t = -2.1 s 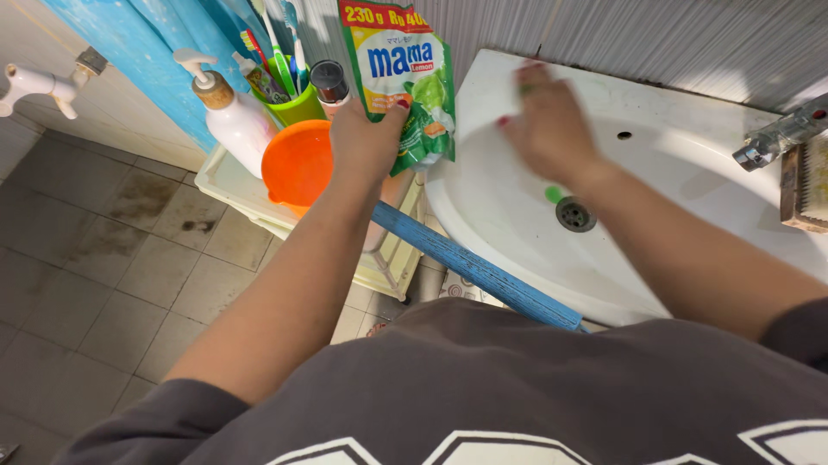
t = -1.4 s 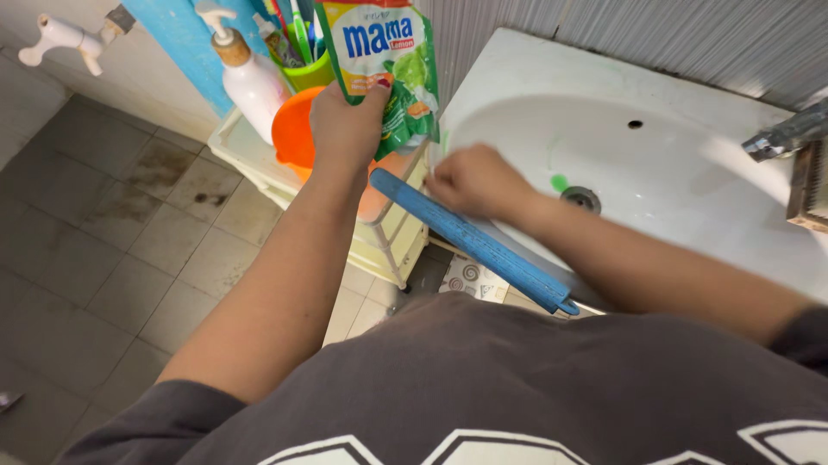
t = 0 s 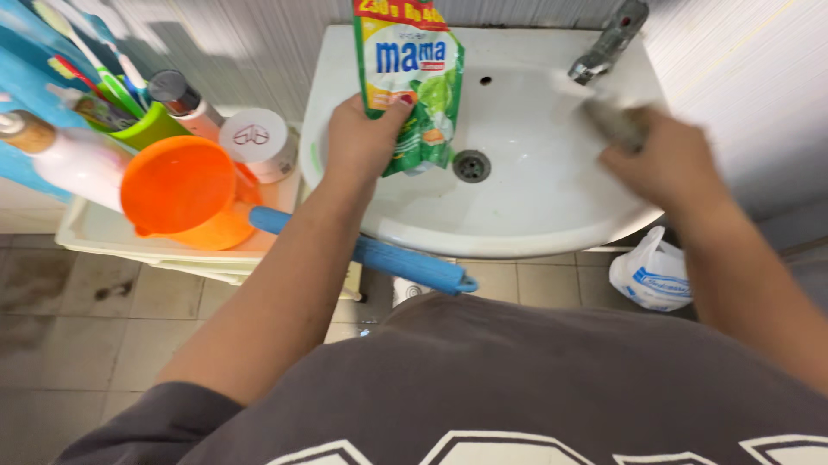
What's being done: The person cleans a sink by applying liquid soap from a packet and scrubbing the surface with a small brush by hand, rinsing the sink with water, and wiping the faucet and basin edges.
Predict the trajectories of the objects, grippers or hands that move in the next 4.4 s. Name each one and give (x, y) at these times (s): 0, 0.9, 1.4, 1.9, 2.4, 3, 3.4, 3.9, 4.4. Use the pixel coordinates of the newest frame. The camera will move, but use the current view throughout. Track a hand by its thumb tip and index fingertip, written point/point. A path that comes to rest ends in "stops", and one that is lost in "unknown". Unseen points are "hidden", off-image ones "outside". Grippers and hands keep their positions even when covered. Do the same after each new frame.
green Mama Lemon soap pouch: (409, 85) (430, 74) (432, 85) (420, 95) (387, 90) (421, 95) (465, 95) (447, 88) (229, 105)
small wooden scrub brush: (615, 125) (453, 169) stops
left hand: (407, 103)/(405, 101) (419, 100)/(421, 96) (426, 112)/(430, 106) (409, 116)/(410, 113) (378, 112)/(380, 111) (415, 116)/(413, 115) (454, 115)/(449, 114) (440, 113)/(439, 107) (199, 135)/(190, 105)
right hand: (602, 162)/(631, 121) (450, 65)/(443, 48) (457, 47)/(458, 35) (463, 41)/(473, 46) (450, 86)/(479, 35) (571, 142)/(617, 88) (587, 157)/(619, 76) (516, 143)/(518, 111) (316, 88)/(323, 94)

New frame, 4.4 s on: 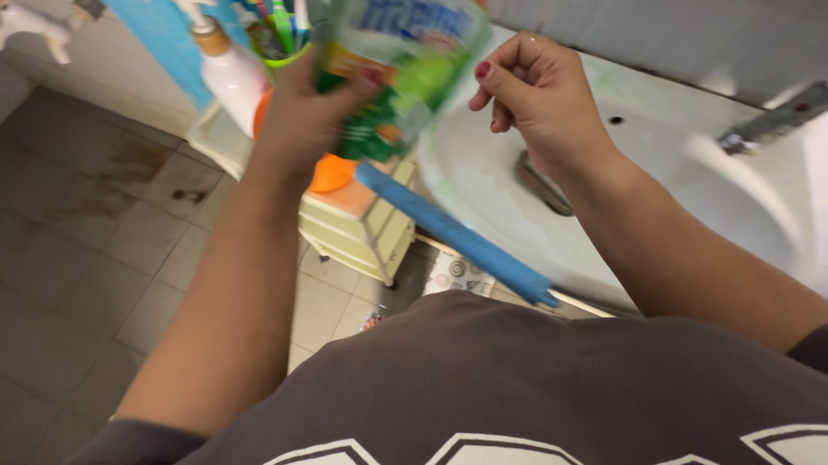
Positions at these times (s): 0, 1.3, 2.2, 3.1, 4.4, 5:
green Mama Lemon soap pouch: (401, 62) (189, 98) stops
small wooden scrub brush: (543, 185) (543, 185) hidden (519, 201) (501, 175) (518, 203)
left hand: (369, 81)/(366, 52) (211, 100)/(174, 87) (346, 160)/(343, 156) (500, 231)/(492, 217) (451, 127)/(461, 70) (441, 114)/(445, 69)
right hand: (485, 68)/(487, 76) (488, 79)/(484, 85) (344, 153)/(341, 152) (513, 222)/(523, 199) (497, 167)/(519, 171) (488, 205)/(511, 209)

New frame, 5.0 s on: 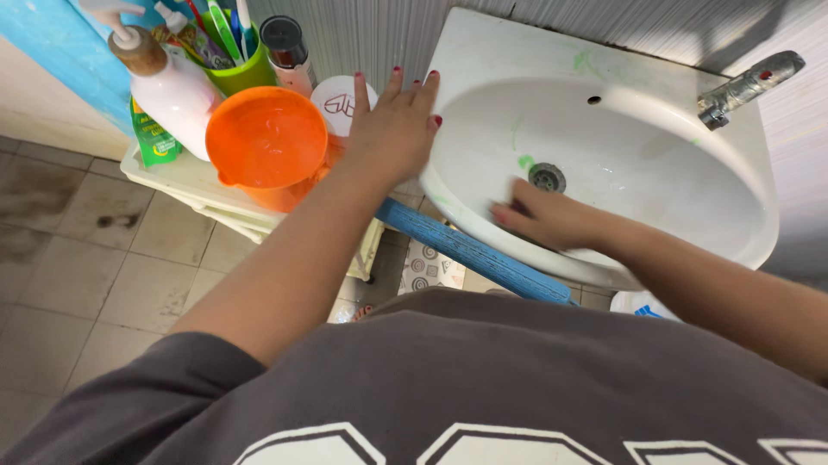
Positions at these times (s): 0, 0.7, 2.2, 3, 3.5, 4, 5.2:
small wooden scrub brush: (525, 211) (511, 32) (531, 46) (546, 36) (539, 48) (528, 64) (614, 52)
left hand: (431, 121)/(431, 71) (409, 132)/(413, 127) (442, 138)/(455, 74) (427, 121)/(438, 78) (266, 71)/(270, 75) (345, 44)/(359, 52) (436, 108)/(450, 63)
right hand: (491, 212)/(510, 212) (489, 35)/(493, 17) (522, 54)/(526, 47) (527, 55)/(527, 38) (522, 58)/(537, 37) (509, 75)/(524, 56) (602, 62)/(604, 45)

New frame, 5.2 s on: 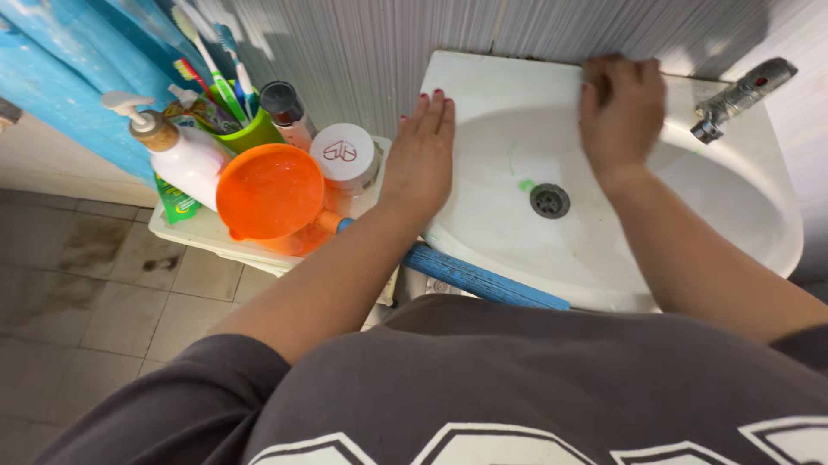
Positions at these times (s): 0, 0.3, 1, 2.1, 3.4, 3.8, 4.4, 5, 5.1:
small wooden scrub brush: (600, 80) (582, 83) (540, 202) (561, 213) (588, 218) (589, 237) (675, 227) (643, 252) (679, 232)
left hand: (435, 144)/(445, 101) (434, 146)/(448, 111) (442, 144)/(450, 110) (436, 140)/(449, 105) (440, 170)/(466, 129) (451, 182)/(471, 142) (457, 207)/(463, 191) (463, 211)/(471, 197) (463, 212)/(470, 200)
right hand: (593, 87)/(592, 72) (560, 88)/(558, 72) (521, 175)/(546, 174) (533, 199)/(557, 197) (562, 228)/(551, 212) (563, 246)/(550, 228) (654, 247)/(653, 231) (613, 258)/(628, 244) (641, 247)/(659, 225)

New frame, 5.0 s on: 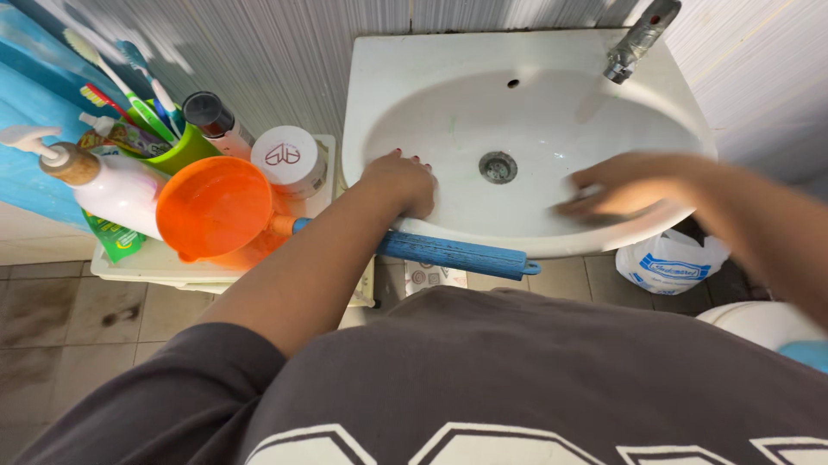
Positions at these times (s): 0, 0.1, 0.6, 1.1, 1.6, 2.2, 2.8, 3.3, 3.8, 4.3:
small wooden scrub brush: (590, 207) (619, 183) (575, 158) (550, 191) (548, 195) (413, 209) (412, 48) (491, 44) (526, 41) (486, 43)
left hand: (415, 196)/(422, 181) (415, 196)/(422, 184) (426, 213)/(442, 204) (434, 219)/(439, 207) (374, 152)/(399, 125) (377, 133)/(355, 93) (373, 123)/(372, 132) (386, 159)/(347, 111) stops
right hand: (564, 217)/(577, 202) (587, 203)/(601, 179) (562, 164)/(566, 152) (536, 192)/(533, 176) (530, 197)/(536, 183) (426, 232)/(409, 196) (397, 75)/(391, 51) (473, 60)/(480, 35) (513, 51)/(521, 25) (475, 51)/(478, 27)

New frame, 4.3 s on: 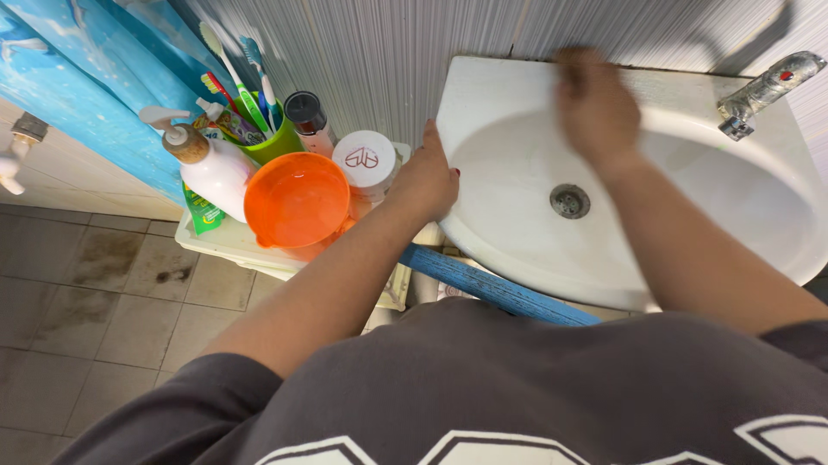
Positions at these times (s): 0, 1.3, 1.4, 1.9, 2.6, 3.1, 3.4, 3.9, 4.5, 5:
small wooden scrub brush: (573, 71) (579, 71) (507, 71) (531, 82) (472, 110) (464, 79) (631, 73) (651, 83) (524, 76) (570, 81)
left hand: (452, 174)/(421, 120) (453, 170)/(422, 118) (455, 171)/(424, 119) (453, 172)/(422, 119) (455, 173)/(424, 120) (453, 174)/(442, 113) (447, 174)/(438, 112) (443, 172)/(431, 111) (449, 172)/(427, 115) (439, 168)/(430, 132)
right hand: (560, 78)/(567, 55) (568, 86)/(575, 62) (499, 91)/(498, 68) (527, 99)/(528, 80) (474, 140)/(478, 118) (467, 104)/(469, 81) (607, 84)/(608, 61) (619, 91)/(628, 65) (521, 92)/(519, 70) (560, 96)/(572, 75)

